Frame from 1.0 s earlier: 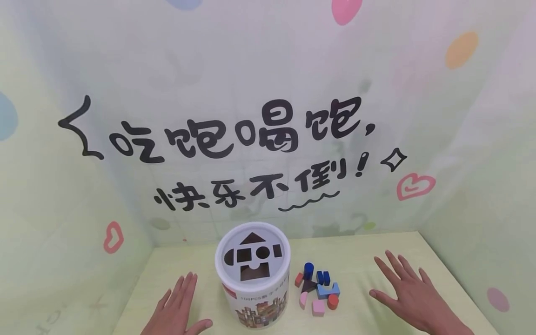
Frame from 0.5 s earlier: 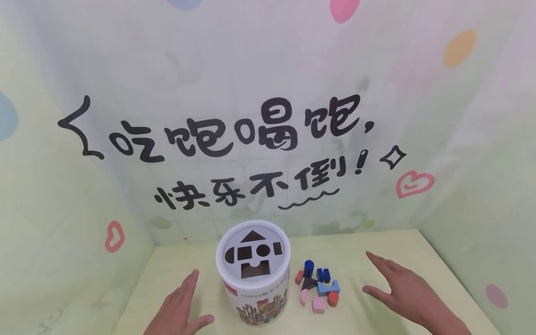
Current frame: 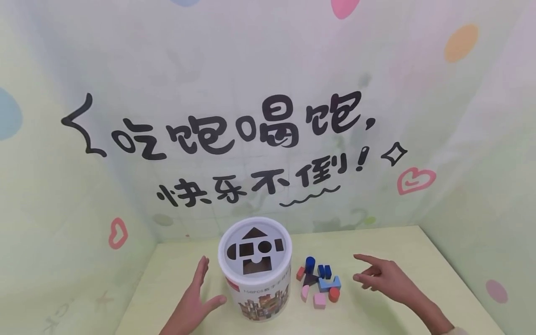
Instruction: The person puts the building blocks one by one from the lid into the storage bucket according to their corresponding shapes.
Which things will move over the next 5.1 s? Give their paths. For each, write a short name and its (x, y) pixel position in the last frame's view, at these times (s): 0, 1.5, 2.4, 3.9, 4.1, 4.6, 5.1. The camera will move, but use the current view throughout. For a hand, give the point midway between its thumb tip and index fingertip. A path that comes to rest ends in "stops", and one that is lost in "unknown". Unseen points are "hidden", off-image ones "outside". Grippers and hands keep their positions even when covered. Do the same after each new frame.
red cylinder block: (334, 294) (334, 294) (334, 294) (335, 296) (334, 295) (327, 277) (318, 258)
left hand: (208, 274) (224, 269) (228, 269) stops
right hand: (346, 265) (325, 291) (325, 294) (325, 298) (323, 297) (317, 279) (307, 260)

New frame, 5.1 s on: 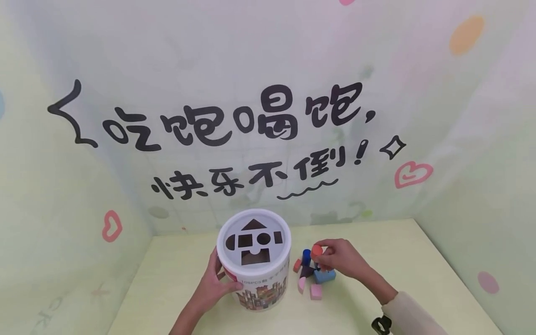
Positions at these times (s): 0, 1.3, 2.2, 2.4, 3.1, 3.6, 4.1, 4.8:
red cylinder block: (317, 252) (294, 233) (270, 232) (267, 232) (263, 232) hidden hidden hidden
right hand: (305, 254) (283, 236) (259, 237) (256, 236) (252, 237) (255, 234) (263, 228) (275, 220)

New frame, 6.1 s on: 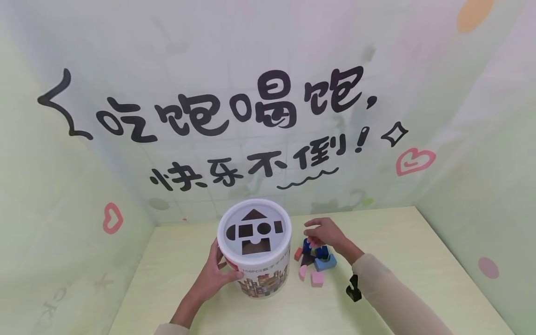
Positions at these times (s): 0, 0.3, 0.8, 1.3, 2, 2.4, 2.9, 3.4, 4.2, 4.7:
dark blue cylinder block: (307, 247) (307, 247) (307, 247) (307, 246) (307, 244) (306, 239) (305, 233) (307, 226) (302, 216) (300, 212)
right hand: (297, 228) (298, 234) (298, 243) (298, 246) (298, 243) (297, 238) (295, 234) (297, 227) (293, 218) (290, 212)

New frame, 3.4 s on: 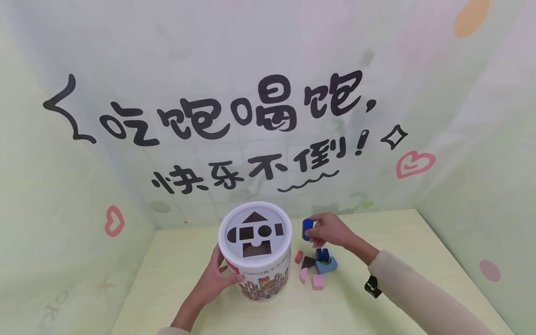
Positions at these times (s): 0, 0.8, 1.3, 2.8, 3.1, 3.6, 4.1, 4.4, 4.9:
dark blue cylinder block: (307, 228) (303, 218) (301, 213) (279, 218) (275, 221) (270, 221) (264, 222) hidden hidden
right hand: (298, 230) (293, 221) (290, 215) (270, 219) (266, 221) (261, 223) (255, 223) (259, 221) (273, 219)

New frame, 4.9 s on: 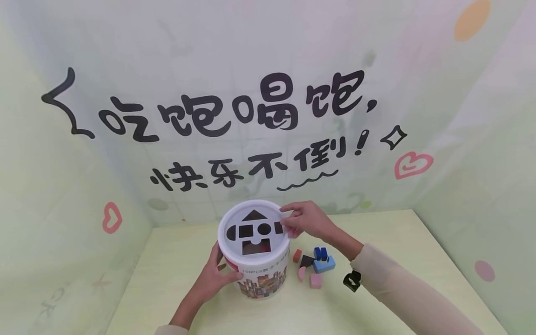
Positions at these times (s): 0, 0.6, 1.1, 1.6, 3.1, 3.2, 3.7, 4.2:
right hand: (273, 218) (284, 218) (295, 223) (304, 228) (317, 248) (317, 249) (319, 254) (320, 259)

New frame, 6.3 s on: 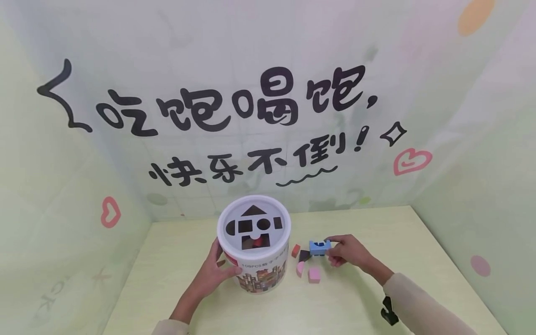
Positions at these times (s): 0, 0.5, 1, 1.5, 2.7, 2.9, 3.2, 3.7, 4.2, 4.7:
light blue arch block: (320, 248) (314, 244) (311, 241) (308, 239) (306, 231) (306, 227) (299, 229) (284, 232) (276, 232) (269, 233)
right hand: (317, 246) (313, 241) (310, 238) (307, 236) (306, 229) (305, 226) (297, 227) (282, 229) (275, 229) (267, 231)

